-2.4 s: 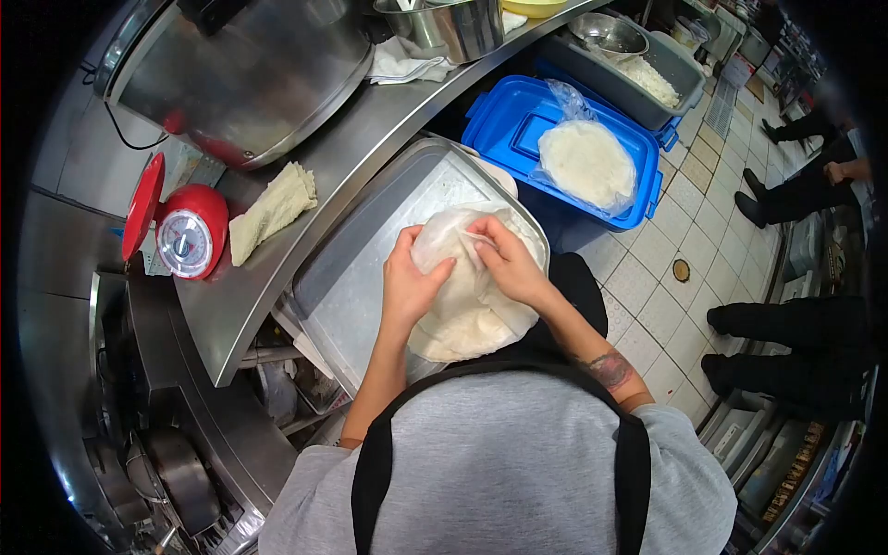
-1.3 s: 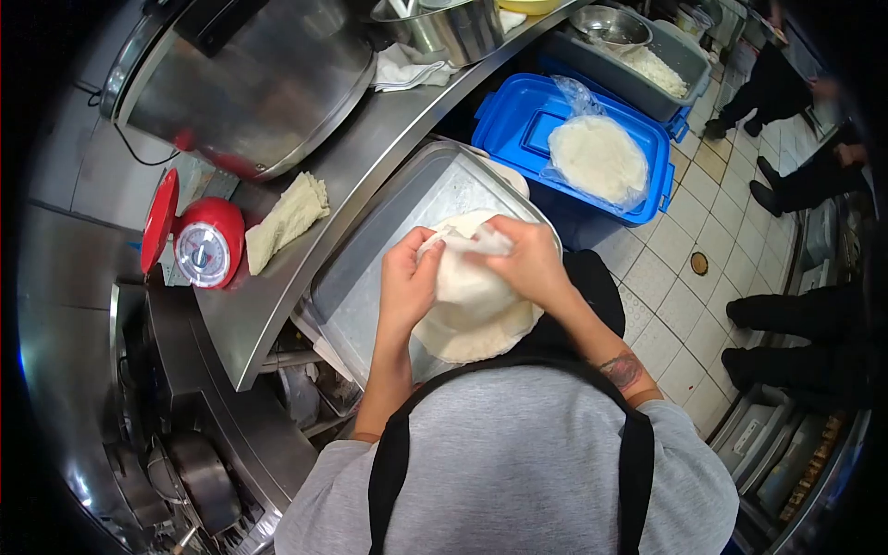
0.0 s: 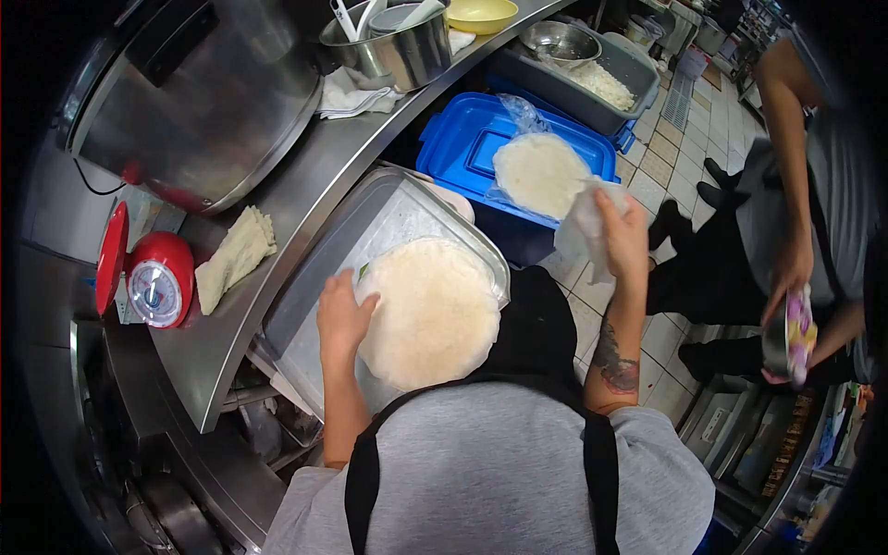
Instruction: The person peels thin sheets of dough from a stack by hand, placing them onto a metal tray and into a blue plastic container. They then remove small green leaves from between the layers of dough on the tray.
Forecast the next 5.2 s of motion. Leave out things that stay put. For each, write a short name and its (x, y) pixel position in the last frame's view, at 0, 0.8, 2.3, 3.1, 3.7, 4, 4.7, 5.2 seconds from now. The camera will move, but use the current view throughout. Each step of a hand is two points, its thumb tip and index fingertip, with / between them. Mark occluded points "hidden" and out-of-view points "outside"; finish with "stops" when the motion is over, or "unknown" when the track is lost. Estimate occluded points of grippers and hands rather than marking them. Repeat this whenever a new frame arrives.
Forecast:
thin round dough sheet: (583, 230) (554, 222) (536, 184) (540, 177) stops
thin round dough sheet: (429, 311) (429, 311) (429, 311) (429, 311) (429, 311) (429, 311) (425, 301) (438, 293)
left hand: (374, 295)/(352, 272) (534, 195)/(546, 183) (413, 268)/(417, 247) (370, 357)/(355, 347) (368, 350)/(363, 352) (360, 351)/(357, 353) (359, 306)/(370, 300) (407, 317)/(413, 320)
right hand: (597, 192)/(590, 190) (591, 200)/(591, 194) (547, 135)/(551, 133) (566, 213)/(570, 199) (441, 345)/(430, 327) (440, 345)/(428, 327) (408, 372)/(404, 348) (412, 337)/(421, 323)

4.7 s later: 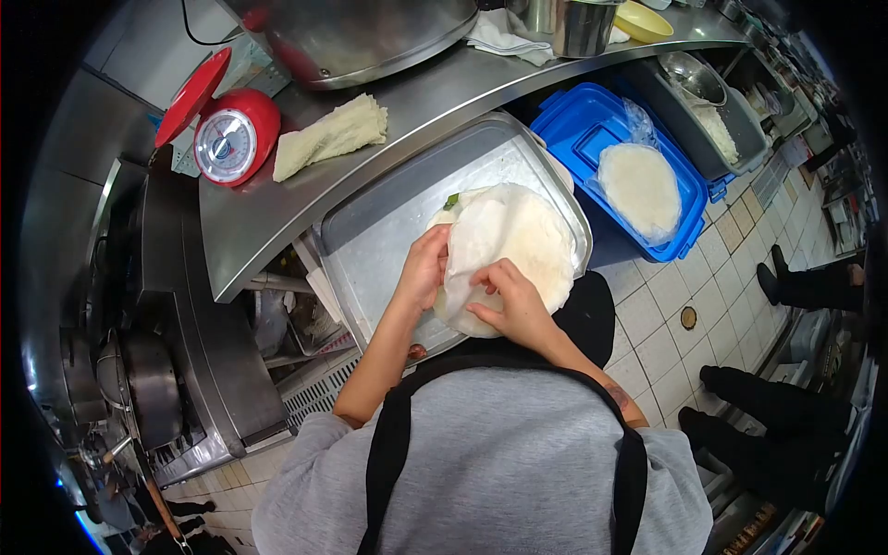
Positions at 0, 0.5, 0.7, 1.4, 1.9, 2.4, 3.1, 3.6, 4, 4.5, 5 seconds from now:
thin round dough sheet: (502, 253) (517, 250) (517, 248) (479, 282) (498, 267) (521, 267) (516, 275) (513, 274) (515, 260) (499, 258) (506, 270)
left hand: (448, 228)/(460, 226) (491, 257)/(494, 262) (488, 252)/(491, 252) (477, 256)/(490, 250) (524, 228)/(517, 219) (540, 274)/(535, 269) (535, 263)/(528, 272) (510, 261)/(500, 267) (510, 262)/(501, 259) (461, 268)/(465, 250) (496, 242)/(497, 228)
right hand: (471, 310)/(478, 284) (491, 276)/(504, 267) (497, 277)/(504, 273) (530, 264)/(533, 238) (534, 267)/(550, 268) (565, 242)/(543, 249) (548, 249)/(545, 260) (555, 241)/(552, 249) (530, 251)/(549, 248) (565, 263)/(552, 247) (535, 258)/(540, 248)

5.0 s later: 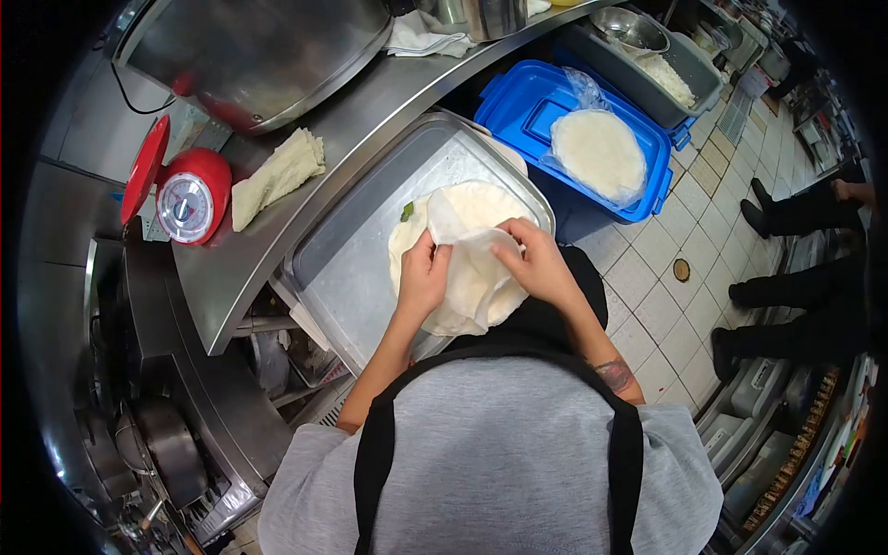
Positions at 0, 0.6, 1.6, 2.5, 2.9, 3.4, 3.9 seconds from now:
thin round dough sheet: (475, 266) (493, 255) (534, 233) (620, 215) (617, 168) (594, 146) (596, 148)
thin round dough sheet: hidden (448, 275) (408, 244) (458, 256) stops
left hand: (451, 243)/(450, 228) (416, 257)/(418, 249) (332, 229)/(337, 222) (396, 225)/(395, 217) (397, 239)/(393, 229) stops
right hand: (491, 250)/(496, 238) (534, 209)/(536, 208) (610, 187)/(604, 194) (692, 190)/(663, 174) (641, 135)/(620, 130) (634, 146)/(633, 149) (621, 161)/(647, 148)

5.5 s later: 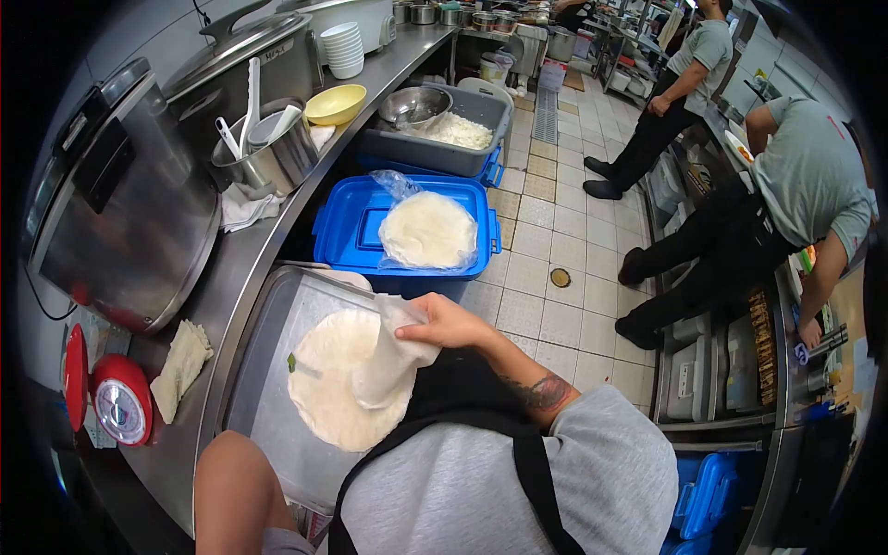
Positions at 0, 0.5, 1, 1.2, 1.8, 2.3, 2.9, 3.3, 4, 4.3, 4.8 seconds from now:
thin round dough sheet: hidden hidden (402, 276) (331, 233) (341, 365) (341, 360) (342, 356) (344, 355) (345, 352) (340, 355) (343, 366)

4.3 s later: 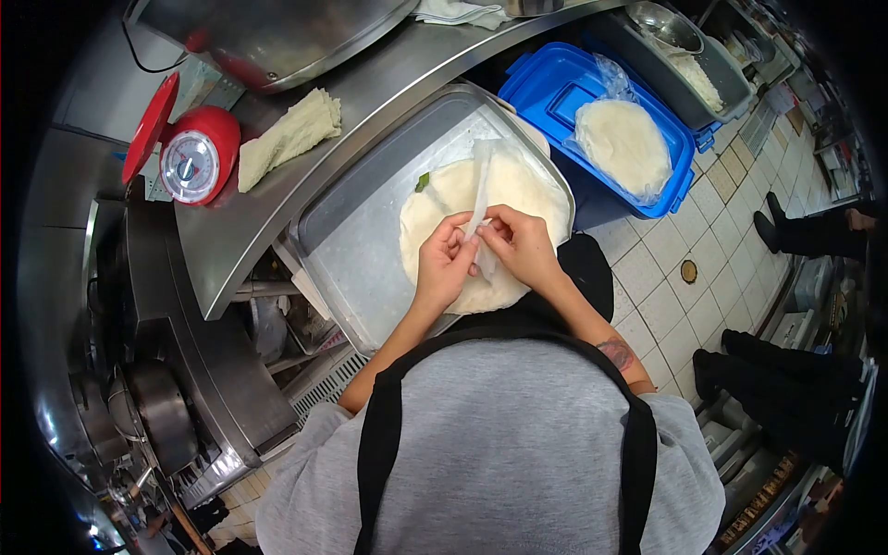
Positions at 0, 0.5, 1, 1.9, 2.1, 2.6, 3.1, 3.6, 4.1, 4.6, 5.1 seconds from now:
thin round dough sheet: (493, 208) (486, 220) (483, 214) (486, 213) (487, 213) (482, 231) (483, 244) (486, 248) (482, 243) (485, 249) (481, 254)
left hand: (477, 240)/(477, 217) (448, 236)/(450, 225) (431, 219)/(446, 221) (465, 245)/(462, 224) (448, 249)/(440, 240) (454, 249)/(457, 228) (462, 229)/(465, 218) (464, 231)/(466, 225) (463, 238)/(453, 240) (473, 234)/(475, 222) (466, 235)/(471, 227)
right hand: (482, 233)/(487, 221) (492, 223)/(494, 222) (491, 218)/(480, 217) (489, 252)/(494, 241) (518, 242)/(515, 238) (524, 237)/(505, 227) (472, 236)/(474, 214) (477, 232)/(478, 218) (494, 203)/(499, 199) (500, 215)/(492, 218) (469, 245)/(486, 234)

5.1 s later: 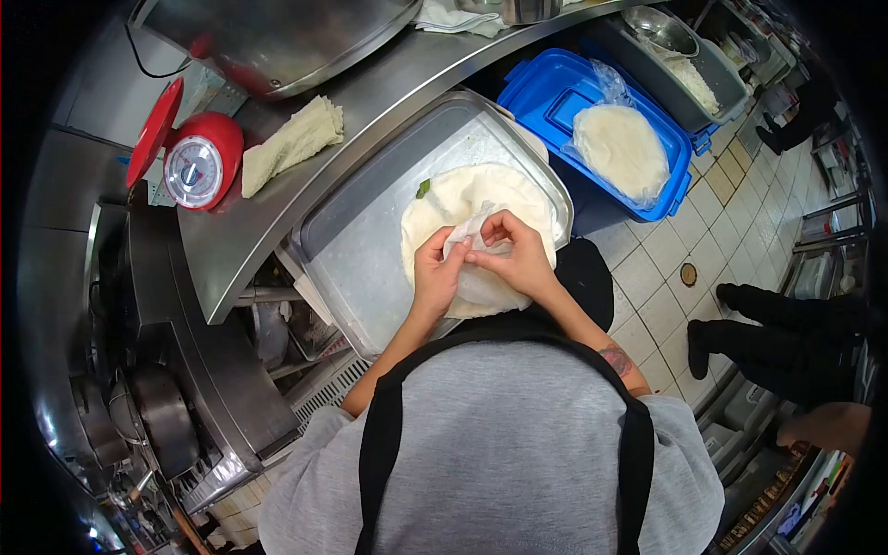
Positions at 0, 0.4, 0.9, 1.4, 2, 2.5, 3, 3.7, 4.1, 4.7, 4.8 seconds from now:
thin round dough sheet: (481, 258) (478, 245) (479, 254) (484, 255) (479, 252) (480, 253) (488, 241) (503, 232) (498, 234) (480, 223) (483, 217)
left hand: (466, 239)/(471, 232) (450, 233)/(455, 226) (471, 240)/(462, 222) (471, 249)/(468, 231) (468, 247)/(461, 231) (460, 232)/(456, 229) (471, 235)/(472, 229) (459, 231)/(461, 231) (498, 251)/(492, 228) (425, 201)/(431, 197) (420, 199)/(427, 195)
right hand: (470, 249)/(486, 238) (496, 225)/(502, 227) (489, 225)/(494, 220) (490, 224)/(498, 216) (492, 218)/(492, 216) (491, 225)/(500, 212) (491, 219)/(501, 206) (546, 187)/(542, 199) (505, 211)/(505, 207) (534, 193)/(536, 197) (542, 188)/(541, 190)

